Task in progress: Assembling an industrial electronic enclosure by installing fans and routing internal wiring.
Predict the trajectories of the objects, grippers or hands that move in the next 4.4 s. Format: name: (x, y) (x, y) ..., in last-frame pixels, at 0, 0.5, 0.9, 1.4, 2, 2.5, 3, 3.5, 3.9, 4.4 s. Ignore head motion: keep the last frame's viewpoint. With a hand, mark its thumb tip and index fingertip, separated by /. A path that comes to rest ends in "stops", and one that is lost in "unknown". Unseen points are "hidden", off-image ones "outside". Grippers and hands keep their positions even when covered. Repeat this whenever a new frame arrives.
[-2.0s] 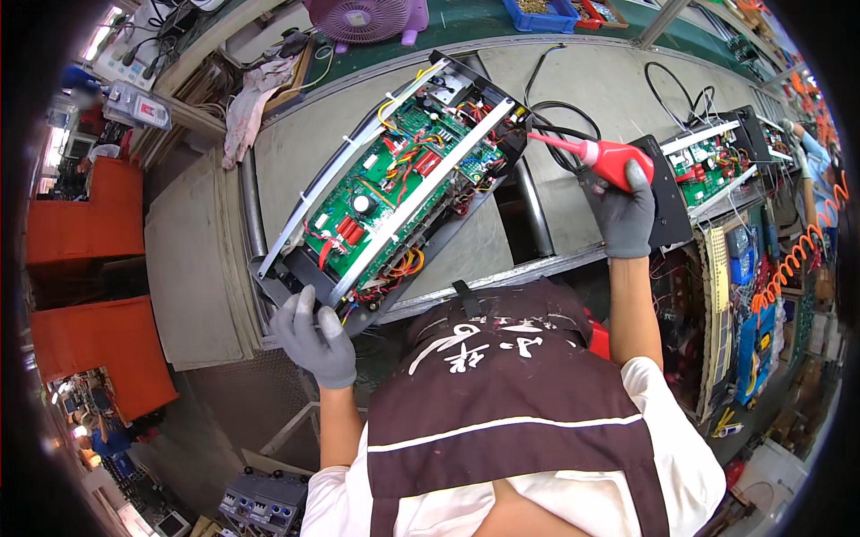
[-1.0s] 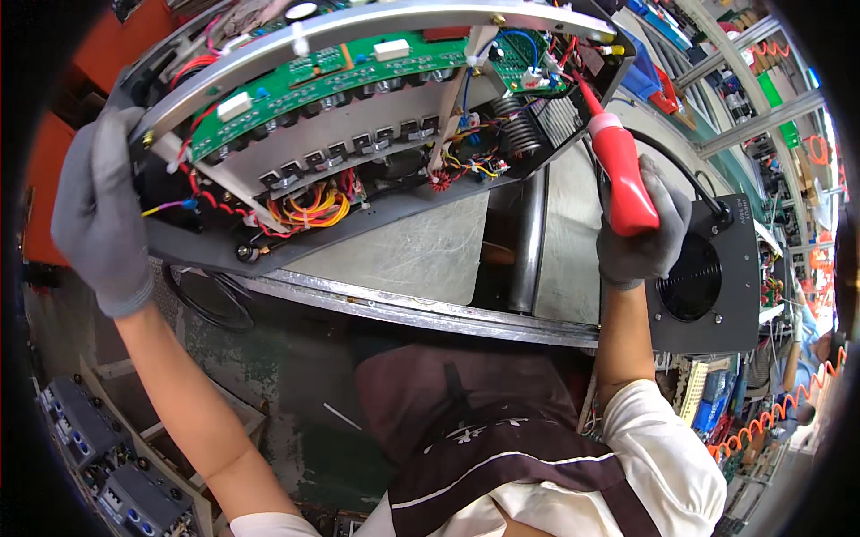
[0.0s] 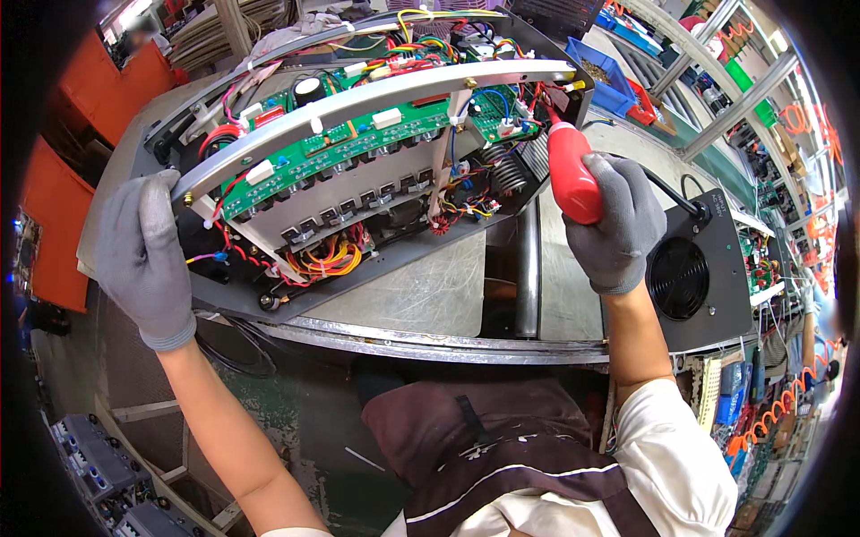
red squeeze glue bottle: (571, 169) (584, 203) (598, 218) (587, 214) (568, 202) (575, 203) (601, 198) (594, 184) (594, 180) (603, 174)
right hand: (577, 192)/(586, 155) (584, 222)/(599, 198) (597, 235)/(618, 215) (585, 235)/(605, 211) (571, 232)/(584, 201) (577, 233)/(591, 202) (599, 212)/(626, 191) (590, 197)/(617, 173) (596, 196)/(618, 168) (598, 189)/(625, 162)

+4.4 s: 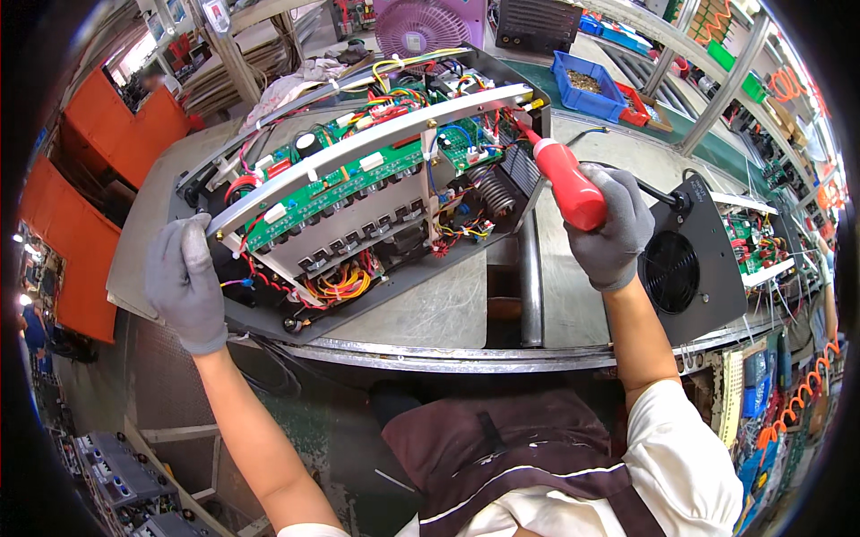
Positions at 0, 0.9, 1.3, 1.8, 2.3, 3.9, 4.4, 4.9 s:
red squeeze glue bottle: (568, 183) (539, 122) (636, 233) (556, 329) (600, 381) hidden hidden hidden
open electronic enclosure with green circuit board: (356, 195) (359, 204) (361, 205) (369, 209) (369, 207) (349, 204) (338, 212) (336, 201)
left hand: (195, 225)/(198, 220) (194, 219)/(199, 214) (193, 218)/(198, 215) (191, 205)/(193, 211) (186, 200)/(187, 209) (173, 195)/(165, 202) (176, 204)/(164, 217) (175, 208)/(163, 225)
right hand: (569, 198)/(584, 167) (534, 130)/(548, 102) (635, 239)/(655, 228) (584, 316)/(562, 316) (617, 365)/(596, 368) (744, 392)/(748, 393) (564, 380)/(568, 368) (515, 359)/(522, 337)

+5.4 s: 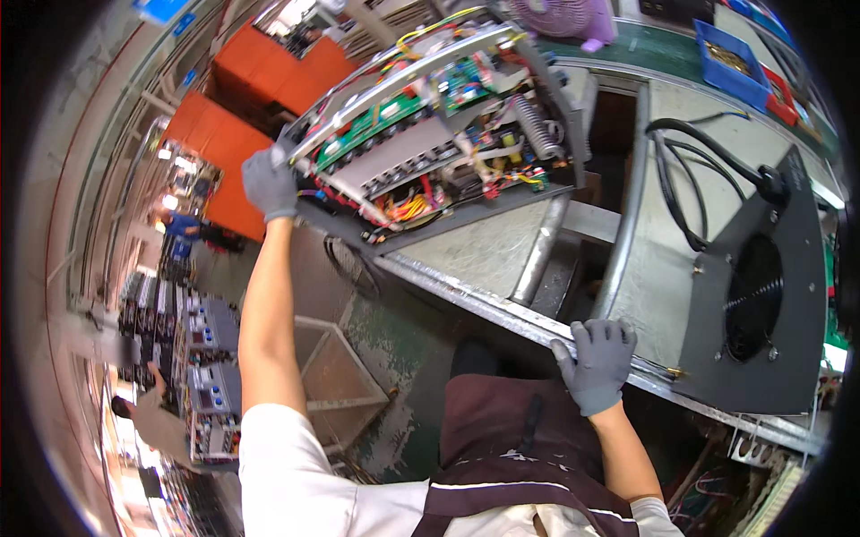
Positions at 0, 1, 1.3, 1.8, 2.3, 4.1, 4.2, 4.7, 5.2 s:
open electronic enclosure with green circuit board: (427, 137) (407, 193) (428, 187) (459, 164) (490, 143) (520, 140) (521, 150) (544, 135) (512, 125)
left hand: (277, 150)/(276, 152) (275, 181)/(270, 186) (285, 177)/(282, 183) (307, 137)/(327, 136) (318, 164)/(344, 164) (393, 301)/(410, 294) (390, 306)/(409, 298) (422, 317)/(451, 318) (442, 345)/(488, 342)
right hand: (561, 344)/(579, 327) (556, 343)/(570, 334) (549, 152)/(587, 137) (547, 50)/(567, 55) (570, 18)/(576, 30) outside outside outside outside

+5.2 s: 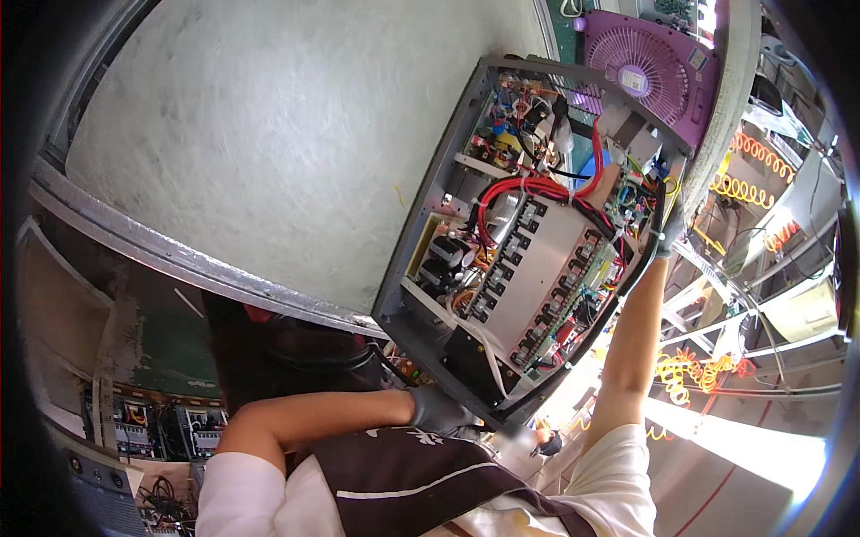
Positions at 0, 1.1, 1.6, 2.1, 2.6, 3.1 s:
open electronic enclosure with green circuit board: (531, 242) (536, 240) (517, 250) (506, 209) stops
left hand: (471, 435)/(480, 421) (489, 420)/(482, 403) (476, 420)/(465, 399) (401, 374)/(403, 357) (335, 341)/(332, 325) (435, 397)/(432, 390)
right hand: (671, 184)/(661, 176) (664, 171)/(670, 154) (687, 197)/(678, 170) (481, 412)/(479, 406) (412, 423)/(411, 422) (429, 406)/(430, 410)

